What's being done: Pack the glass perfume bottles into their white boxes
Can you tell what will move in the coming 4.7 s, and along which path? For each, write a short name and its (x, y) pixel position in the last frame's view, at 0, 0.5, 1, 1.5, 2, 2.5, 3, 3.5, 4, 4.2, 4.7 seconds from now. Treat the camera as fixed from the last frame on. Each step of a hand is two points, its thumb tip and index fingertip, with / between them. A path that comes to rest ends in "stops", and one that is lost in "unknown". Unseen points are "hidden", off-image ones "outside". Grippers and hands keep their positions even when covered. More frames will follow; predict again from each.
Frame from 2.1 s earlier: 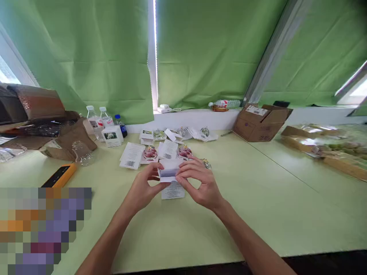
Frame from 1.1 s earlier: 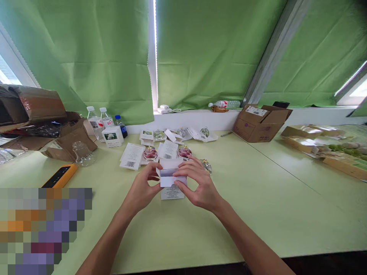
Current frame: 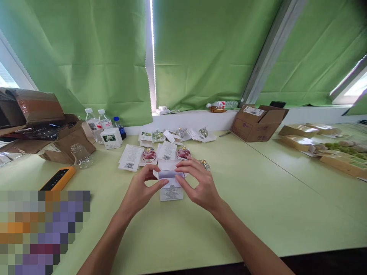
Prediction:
open white perfume box: (171, 184) (172, 183) (171, 183) (173, 183) (163, 174) (166, 171) stops
round clear glass perfume bottle: (206, 167) (206, 167) (206, 167) (206, 167) (206, 167) (206, 167) (206, 167) (203, 168) (202, 169) (202, 169) (193, 177)
left hand: (166, 180)/(162, 173) (165, 181)/(163, 170) (164, 181)/(161, 170) (167, 183)/(163, 164) (158, 176)/(149, 155) (160, 175)/(145, 153) (160, 185)/(153, 198) (160, 182)/(152, 196) (164, 186)/(156, 199) (165, 186)/(157, 200) (170, 190)/(162, 203)
right hand: (179, 177)/(175, 172) (188, 167)/(185, 168) (186, 167)/(183, 168) (188, 167)/(183, 167) (192, 164)/(187, 161) (208, 155)/(200, 153) (212, 153)/(206, 150) (202, 166)/(206, 158) (203, 168)/(203, 170) (203, 169)/(203, 173) (193, 176)/(190, 173)

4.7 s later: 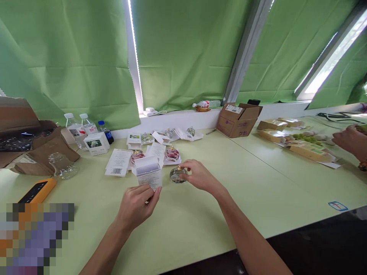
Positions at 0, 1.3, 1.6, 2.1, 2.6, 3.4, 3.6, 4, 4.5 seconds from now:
round clear glass perfume bottle: (178, 176) (164, 182) stops
gold perfume cap: hidden (195, 160) (194, 164) (184, 171) (181, 173) (185, 174) (186, 173) (186, 172) (187, 170)
left hand: (157, 192)/(150, 206) (157, 188)/(159, 177) stops
right hand: (180, 175)/(177, 172) (189, 160)/(186, 157) (194, 168)/(192, 164) (185, 172)/(180, 171) (182, 174)/(180, 172) (186, 178)/(180, 175) (186, 178)/(179, 177) (187, 177)/(182, 175) (182, 175)/(179, 170)

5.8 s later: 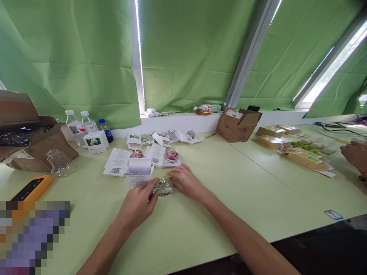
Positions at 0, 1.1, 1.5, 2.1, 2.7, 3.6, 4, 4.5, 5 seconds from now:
small gold spray nozzle: (171, 179) (171, 175) (170, 176) (165, 178) (164, 178) stops
right hand: (173, 183)/(168, 178) (174, 176)/(169, 175) (171, 178)/(166, 174) (168, 180)/(164, 176) (167, 180)/(161, 173) (168, 180)/(162, 174) (168, 180)/(161, 177) stops

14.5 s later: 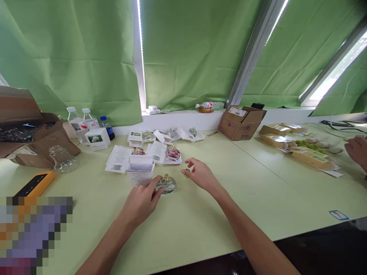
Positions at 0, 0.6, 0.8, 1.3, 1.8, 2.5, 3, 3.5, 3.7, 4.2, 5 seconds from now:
gold perfume cap: (187, 172) (184, 173) (181, 171) (174, 176) (172, 174) (170, 171) (169, 171) (167, 174) stops
right hand: (184, 170)/(185, 165) (183, 172)/(181, 171) (181, 170)/(179, 168) (175, 174)/(174, 172) (174, 176)/(172, 169) (173, 174)/(172, 166) (172, 175)/(170, 166) (171, 176)/(167, 168) (170, 177)/(166, 170) (171, 178)/(165, 171) (172, 181)/(167, 173)

